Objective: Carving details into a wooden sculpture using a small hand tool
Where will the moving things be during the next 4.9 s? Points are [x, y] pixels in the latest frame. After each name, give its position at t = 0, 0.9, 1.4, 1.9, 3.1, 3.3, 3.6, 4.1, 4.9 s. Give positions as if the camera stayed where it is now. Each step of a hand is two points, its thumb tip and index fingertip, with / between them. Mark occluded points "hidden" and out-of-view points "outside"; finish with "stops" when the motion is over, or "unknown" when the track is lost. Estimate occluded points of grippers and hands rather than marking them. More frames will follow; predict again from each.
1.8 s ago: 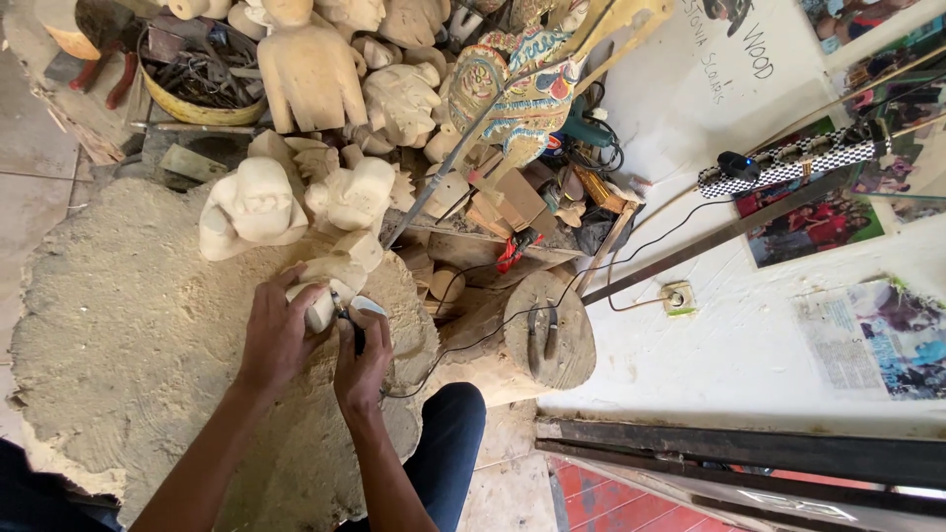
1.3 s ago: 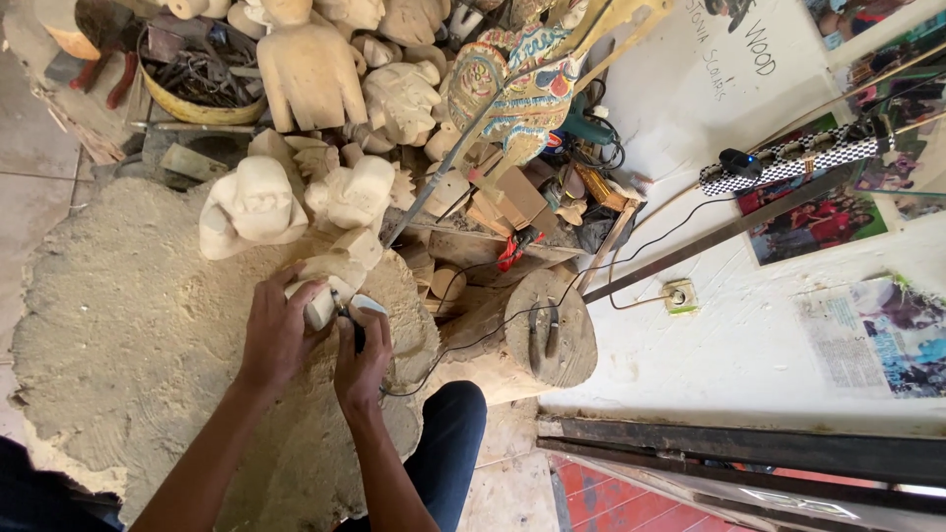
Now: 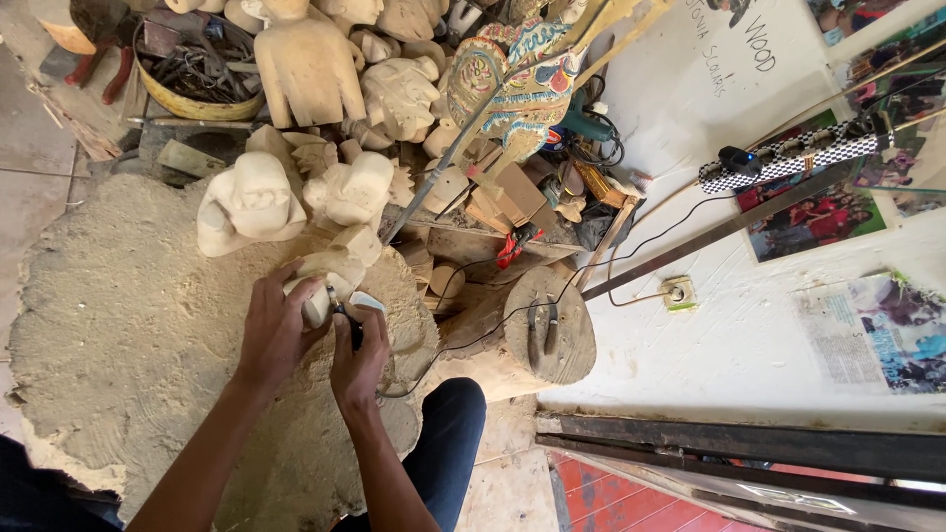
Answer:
pale wooden figure carving: [331, 275] [332, 273] [331, 273] [331, 273] [320, 275] [312, 285] stops
small black corded rotary carving tool: [349, 318] [350, 317] [346, 320] [344, 313] [383, 312] [377, 315] [362, 311] [348, 304] [355, 300]
left hand: [335, 310]/[319, 282] [337, 309]/[319, 276] [332, 312]/[311, 270] [333, 312]/[313, 269] [319, 318]/[322, 228] [311, 316]/[325, 242] [301, 312]/[332, 239] [319, 314]/[341, 234] [328, 310]/[351, 239]
right hand: [341, 310]/[345, 312] [344, 311]/[349, 310] [340, 314]/[344, 316] [336, 305]/[343, 308] [375, 307]/[382, 297] [371, 309]/[374, 300] [353, 306]/[357, 300] [340, 294]/[345, 294] [350, 292]/[354, 291]

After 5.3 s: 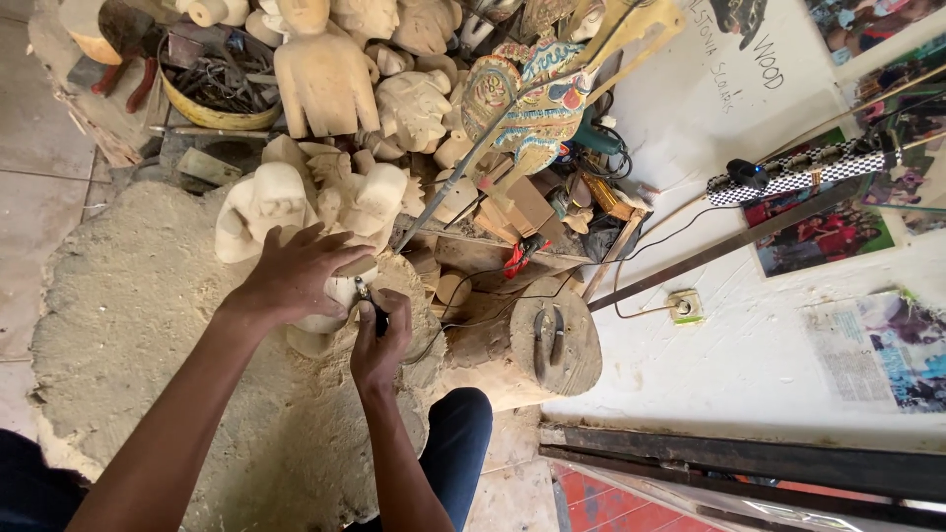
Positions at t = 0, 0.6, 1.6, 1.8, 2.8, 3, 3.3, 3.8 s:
pale wooden figure carving: [327, 301] [331, 302] [337, 303] [340, 296] [347, 281] stops
small black corded rotary carving tool: [372, 309] [380, 310] [384, 309] stops
left hand: [346, 318]/[369, 249] [350, 318]/[370, 250] [349, 320]/[366, 252] [358, 313]/[355, 242] [367, 323]/[326, 255] [367, 325]/[331, 255] [358, 320]/[335, 258] [361, 324]/[335, 266]
right hand: [369, 302]/[373, 300] [377, 300]/[378, 298] [380, 300]/[384, 295] [391, 305]/[393, 293] stops

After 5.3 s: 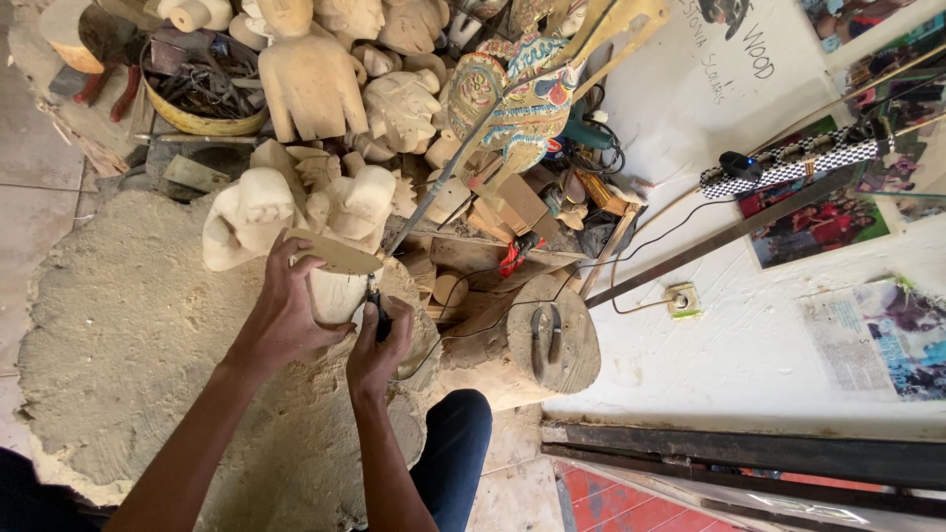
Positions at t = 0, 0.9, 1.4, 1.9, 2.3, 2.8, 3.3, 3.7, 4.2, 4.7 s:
pale wooden figure carving: [336, 287] [324, 282] [295, 311] [302, 324] stops
small black corded rotary carving tool: [377, 310] [383, 311] [376, 321] [367, 327] stops
left hand: [352, 328]/[321, 264] [352, 314]/[301, 252] [318, 341]/[293, 260] [322, 352]/[309, 276] stops
right hand: [377, 303]/[380, 306] [380, 309]/[379, 298] [372, 317]/[375, 305] [356, 324]/[364, 315] stops

